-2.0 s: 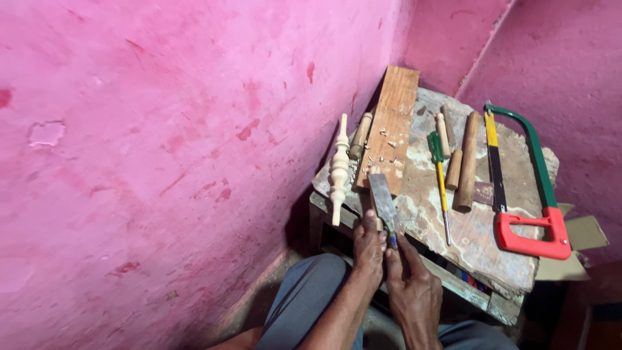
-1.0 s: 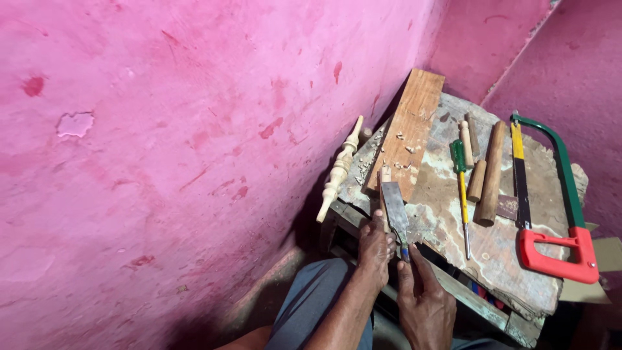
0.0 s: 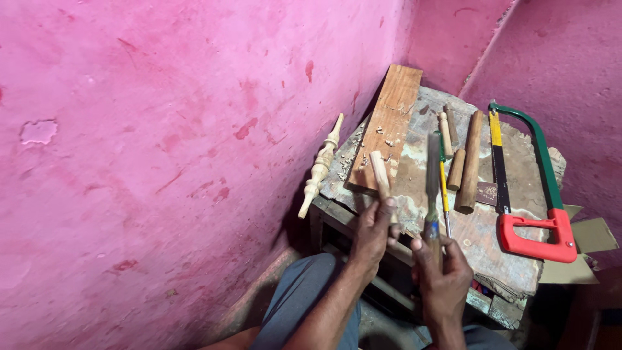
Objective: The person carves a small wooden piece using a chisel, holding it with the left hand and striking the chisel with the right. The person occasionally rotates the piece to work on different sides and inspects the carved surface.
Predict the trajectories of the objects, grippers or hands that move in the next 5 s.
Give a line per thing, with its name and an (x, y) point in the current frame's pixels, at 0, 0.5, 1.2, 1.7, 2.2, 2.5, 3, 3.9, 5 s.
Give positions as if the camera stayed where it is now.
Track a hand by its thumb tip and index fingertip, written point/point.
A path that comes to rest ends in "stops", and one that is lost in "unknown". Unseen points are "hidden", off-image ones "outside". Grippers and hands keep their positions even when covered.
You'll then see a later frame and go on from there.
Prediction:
wide chisel with wooden handle: (432, 222) (460, 145) (508, 151) (505, 153) (498, 150) (486, 150) (496, 147) (499, 153) (591, 177)
short pale shaved wooden dowel: (384, 188) (417, 185) (449, 187) (439, 168) (449, 170) (447, 170) (452, 178) (455, 181) (540, 208)
ornate turned wooden spindle: (321, 166) (321, 166) (321, 166) (321, 166) (321, 166) (321, 166) (325, 157) (373, 180) (451, 162)
flat brown wooden plank: (387, 129) (387, 129) (387, 129) (387, 129) (387, 129) (387, 129) (387, 129) (407, 136) (422, 135)
left hand: (389, 202)/(399, 212) (423, 205)/(418, 210) (452, 210)/(440, 213) (430, 174)/(435, 192) (435, 168)/(442, 192) (440, 162)/(450, 185) (345, 152)/(328, 138) (393, 161)/(383, 164) (482, 132)/(467, 131)
right hand: (417, 243)/(421, 243) (438, 162)/(438, 165) (469, 166)/(481, 168) (467, 165)/(477, 168) (461, 163)/(469, 165) (451, 165)/(455, 165) (461, 165)/(469, 164) (463, 167)/(471, 168) (550, 188)/(554, 189)

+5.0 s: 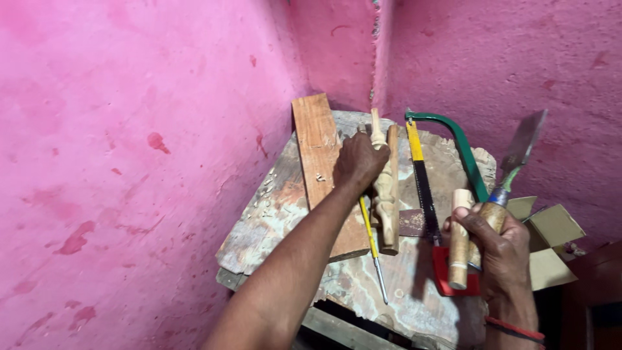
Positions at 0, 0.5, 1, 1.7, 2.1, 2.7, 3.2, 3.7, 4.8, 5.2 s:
wide chisel with wooden handle: (502, 191) (461, 181) (388, 187) (357, 324) (347, 339) (351, 329) (337, 328) (330, 323) (340, 293) (340, 324)
short pale shaved wooden dowel: (460, 239) (427, 234) (358, 237) (327, 254) (323, 269) (327, 269) stops
left hand: (387, 151)/(374, 153) (389, 138)/(367, 147) (359, 262)/(366, 280) (323, 270)/(337, 284) (323, 283)/(334, 287) (321, 277)/(334, 290) (319, 276)/(339, 292) (323, 274)/(344, 288) (326, 281)/(345, 296) (317, 273)/(332, 290)
right hand: (463, 213)/(470, 211) (423, 209)/(434, 208) (348, 220)/(368, 218) outside/(366, 329) outside/(361, 338) outside/(363, 331) outside/(352, 328) (329, 344)/(342, 320) (342, 323)/(356, 302) outside/(353, 332)

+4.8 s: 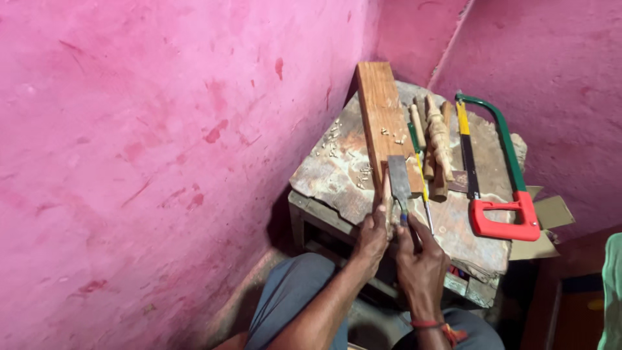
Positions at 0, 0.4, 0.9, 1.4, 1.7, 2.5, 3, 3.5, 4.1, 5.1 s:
wide chisel with wooden handle: (403, 214) (402, 235) (406, 238) (402, 232) (406, 233) (406, 232) (404, 243) (405, 227) (406, 229) (404, 258)
left hand: (382, 210)/(392, 227) (380, 201)/(386, 218) (379, 201)/(387, 216) (375, 202)/(384, 218) (378, 204)/(388, 222) (376, 203)/(386, 218) (379, 202)/(390, 221) (380, 207)/(391, 227) (377, 202)/(387, 222) (378, 200)/(389, 209)
right hand: (405, 234)/(414, 223) (403, 257)/(411, 243) (406, 256)/(415, 241) (404, 251)/(412, 237) (406, 249)/(415, 236) (407, 249)/(416, 234) (406, 260)/(416, 243) (407, 244)/(415, 232) (408, 247)/(416, 235) (406, 282)/(415, 266)

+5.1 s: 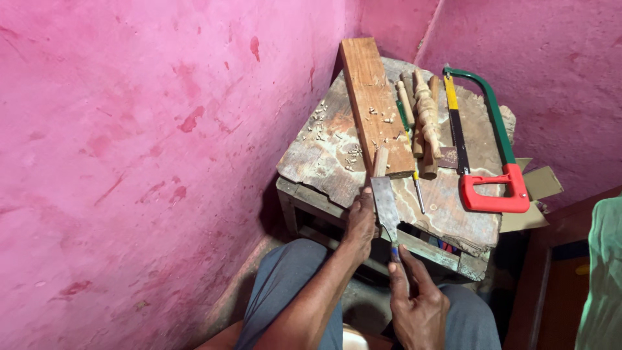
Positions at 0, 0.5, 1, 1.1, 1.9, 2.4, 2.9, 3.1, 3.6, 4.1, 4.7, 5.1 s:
wide chisel with wooden handle: (394, 245) (396, 247) (393, 222) (393, 223) (393, 205) (393, 233) (395, 227) (394, 227) (397, 243) (390, 221) (397, 205) (395, 241)
short pale shaved wooden dowel: (378, 179) (379, 182) (376, 194) (377, 191) (379, 190) (377, 183) (379, 184) (378, 184) (378, 181) (375, 187) (378, 188) (377, 180)
left hand: (367, 189)/(379, 198) (367, 192)/(375, 207) (367, 195)/(380, 211) (367, 197)/(379, 210) (371, 194)/(382, 209) (367, 191)/(375, 203) (367, 192)/(378, 206) (368, 194)/(379, 206) (366, 193)/(374, 209) (365, 192)/(374, 205) (369, 189)/(383, 208) (368, 190)/(378, 203)
right hand: (396, 269)/(405, 252) (396, 261)/(406, 243) (395, 241)/(404, 227) (395, 243)/(403, 228) (395, 224)/(402, 210) (394, 254)/(404, 235) (398, 247)/(406, 231) (397, 248)/(407, 232) (396, 263)/(408, 244) (394, 238)/(401, 226) (398, 224)/(406, 210) (396, 258)/(405, 241)

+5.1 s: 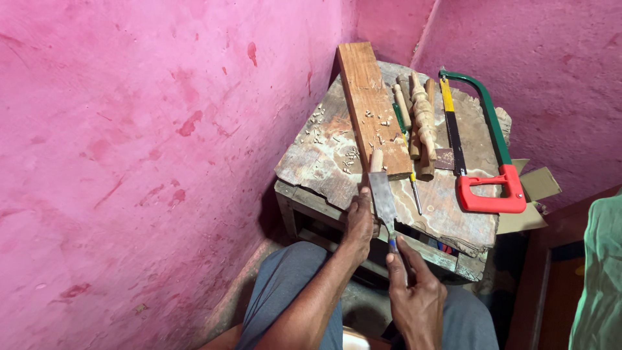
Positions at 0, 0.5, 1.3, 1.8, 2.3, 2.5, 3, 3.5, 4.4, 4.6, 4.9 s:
wide chisel with wooden handle: (392, 238) (386, 211) (389, 223) (387, 206) (407, 215) (427, 234) (419, 272) (419, 270) (456, 173) (468, 169) (439, 181)
short pale shaved wooden dowel: (374, 179) (372, 195) (374, 187) (374, 196) (372, 180) (370, 173) (334, 181) (355, 182) (392, 183) (407, 176) (363, 161)
left hand: (365, 188)/(375, 201) (363, 187)/(374, 200) (362, 188)/(374, 204) (363, 192)/(375, 209) (367, 189)/(377, 206) (369, 183)/(384, 195) (325, 180)/(349, 192) (352, 174)/(365, 167) (410, 198)/(411, 173) (380, 174)/(377, 166) (369, 169)/(370, 165)
right hand: (393, 255)/(402, 239) (388, 229)/(396, 216) (390, 242)/(399, 228) (389, 223)/(396, 209) (400, 238)/(409, 220) (406, 250)/(409, 230) (396, 289)/(392, 261) (405, 279)/(396, 262) (430, 175)/(424, 176) (459, 167)/(445, 176) (421, 187)/(410, 182)

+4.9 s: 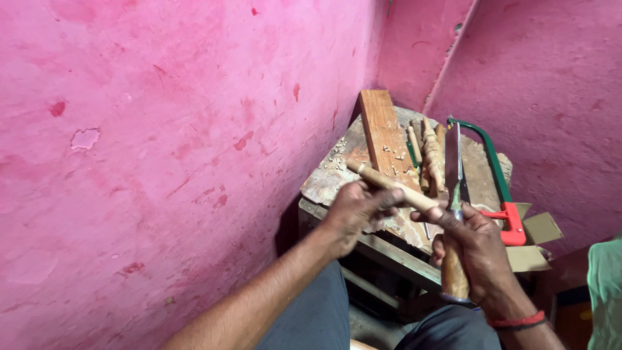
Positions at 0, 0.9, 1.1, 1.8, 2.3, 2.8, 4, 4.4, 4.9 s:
wide chisel with wooden handle: (455, 208) (446, 220) stops
short pale shaved wooden dowel: (392, 187) (367, 157) (371, 156) (373, 154) (368, 154) (359, 158) stops
left hand: (397, 193)/(396, 191) (362, 174)/(374, 171) (366, 179)/(378, 171) (371, 186)/(369, 164) (365, 178)/(367, 173) (358, 172)/(362, 180) (361, 177)/(363, 181) (352, 169)/(362, 179) (362, 185)/(361, 176)
right hand: (439, 212)/(430, 208) (435, 227)/(429, 216) (435, 228)/(429, 216) (432, 231)/(428, 214) (430, 231)/(427, 216) (430, 230)/(426, 215) (430, 229)/(427, 215) (432, 232)/(429, 217) (435, 232)/(429, 222)

